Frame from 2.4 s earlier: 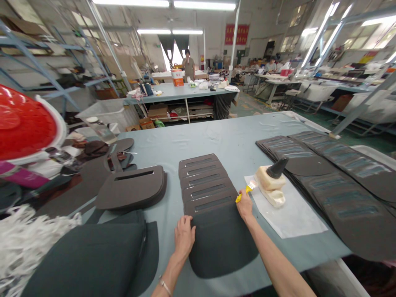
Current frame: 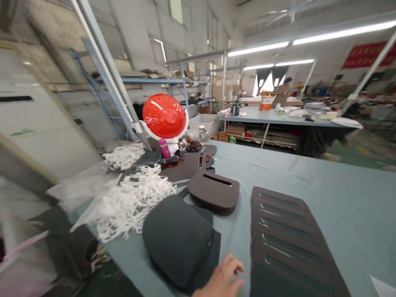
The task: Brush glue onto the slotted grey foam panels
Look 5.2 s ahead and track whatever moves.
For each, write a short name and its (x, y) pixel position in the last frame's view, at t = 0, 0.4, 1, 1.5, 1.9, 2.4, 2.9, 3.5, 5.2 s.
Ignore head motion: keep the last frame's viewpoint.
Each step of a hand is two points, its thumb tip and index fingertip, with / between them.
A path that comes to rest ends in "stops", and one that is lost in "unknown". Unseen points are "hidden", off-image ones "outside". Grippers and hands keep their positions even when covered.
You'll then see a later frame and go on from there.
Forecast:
yellow-handled glue brush: hidden (228, 206) (199, 164) (242, 180) (233, 205) (191, 167) (186, 183) (217, 180) hidden
left hand: (236, 285)/(243, 274) (191, 213)/(194, 211) (197, 201)/(199, 193) (195, 198)/(200, 191) (196, 199)/(200, 192) (197, 202)/(199, 193) (177, 185)/(182, 182) (196, 185)/(199, 182) unknown

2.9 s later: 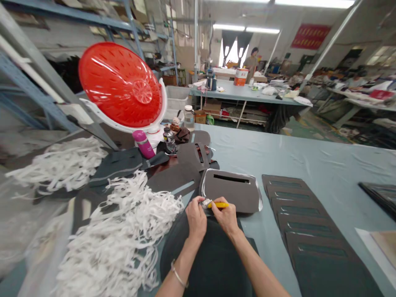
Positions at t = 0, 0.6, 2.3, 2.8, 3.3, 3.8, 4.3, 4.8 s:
yellow-handled glue brush: (216, 205) (255, 192) hidden hidden (293, 236) outside outside outside
slotted grey foam panel: (231, 191) (231, 191) hidden hidden (247, 236) outside outside outside
left hand: (200, 208)/(205, 202) (222, 200)/(223, 194) unknown
right hand: (215, 203)/(214, 206) (254, 190)/(253, 190) unknown

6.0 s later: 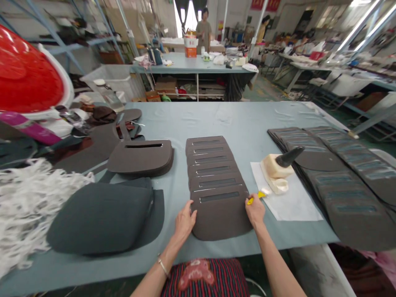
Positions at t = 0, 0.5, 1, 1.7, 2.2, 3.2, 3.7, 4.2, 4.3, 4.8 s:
yellow-handled glue brush: (258, 196) (258, 197) (257, 196) (259, 198) (162, 200) (265, 206) (268, 210) (159, 170) (134, 162) (97, 140)
slotted grey foam panel: (221, 212) (221, 213) (221, 213) (218, 186) stops
dark green fabric piece: (102, 215) (102, 215) (102, 215) (105, 214) (142, 222) (228, 230) (227, 230) (204, 183) stops
left hand: (195, 211)/(193, 202) (194, 211)/(193, 203) (194, 212)/(193, 202) (139, 212)/(134, 204) (130, 216)/(136, 216) (200, 227)/(196, 211) (195, 227)/(197, 222) (113, 193)/(116, 189) (108, 185)/(111, 181) (120, 171)/(121, 163)
right hand: (249, 199)/(250, 199) (249, 200)/(251, 199) (248, 200)/(249, 199) (245, 200)/(248, 199) (150, 209)/(158, 204) (259, 217)/(256, 212) (255, 214)/(257, 210) (153, 173)/(164, 168) (125, 163)/(140, 160) (94, 139)/(100, 140)

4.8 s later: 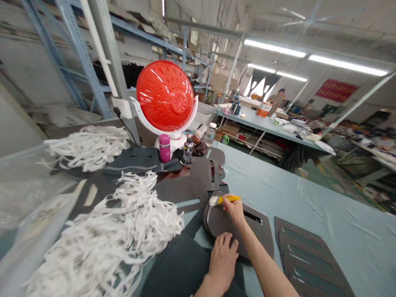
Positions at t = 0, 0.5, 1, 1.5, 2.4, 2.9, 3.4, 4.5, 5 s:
yellow-handled glue brush: (224, 200) (283, 222) (307, 295) (252, 266) (272, 225) (276, 221) (226, 221) (281, 248) outside
slotted grey foam panel: (243, 228) (243, 228) (243, 228) (243, 228) (243, 228) (243, 228) (243, 228) (250, 216) (269, 296)
left hand: (235, 255)/(237, 242) (236, 252)/(242, 242) (240, 257)/(244, 246) (218, 221)/(224, 221) (233, 240)/(233, 227) (232, 239)/(233, 227) (240, 255)/(243, 243) (267, 221)/(259, 214) outside
right hand: (225, 199)/(223, 199) (281, 220)/(278, 221) (309, 288)/(304, 293) (252, 265)/(249, 263) (273, 223)/(271, 223) (276, 218)/(274, 220) (227, 220)/(224, 221) (272, 245)/(271, 248) outside

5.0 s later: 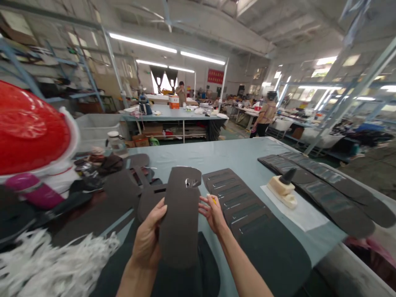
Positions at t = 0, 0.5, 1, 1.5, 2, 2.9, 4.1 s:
yellow-handled glue brush: (213, 200) (269, 228) (312, 234) (305, 229) (303, 228) (303, 229) hidden
slotted grey foam panel: (181, 216) (252, 238) (282, 258) (276, 253) (277, 252) (276, 255) (279, 253)
left hand: (168, 207)/(173, 193) (254, 229)/(256, 222) (266, 262)/(263, 269) (265, 264)/(254, 256) (264, 267)/(257, 257) (265, 267)/(257, 258) (263, 269)/(259, 258)
right hand: (209, 196)/(209, 197) (265, 226)/(261, 226) (303, 235)/(305, 236) (298, 233)/(298, 232) stops

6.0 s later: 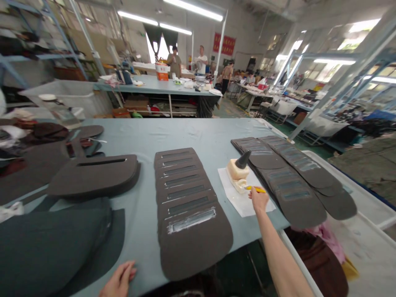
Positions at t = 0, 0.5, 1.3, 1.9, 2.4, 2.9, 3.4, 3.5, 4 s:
yellow-handled glue brush: (254, 189) (197, 219) (215, 211) (197, 199) (170, 208) (171, 209) (208, 201) (214, 200) (200, 202)
left hand: (133, 265)/(135, 263) (161, 247)/(162, 239) (159, 243)/(160, 235) (158, 225)/(160, 219) (159, 225)/(160, 219) (159, 230)/(162, 222) (161, 235)/(165, 226) stops
right hand: (253, 187)/(253, 186) (198, 219)/(198, 219) (213, 210)/(215, 211) (196, 199)/(197, 200) (174, 206)/(174, 207) (175, 208)/(175, 208) (210, 198)/(212, 200) (210, 198)/(213, 200) (196, 203)/(197, 204)

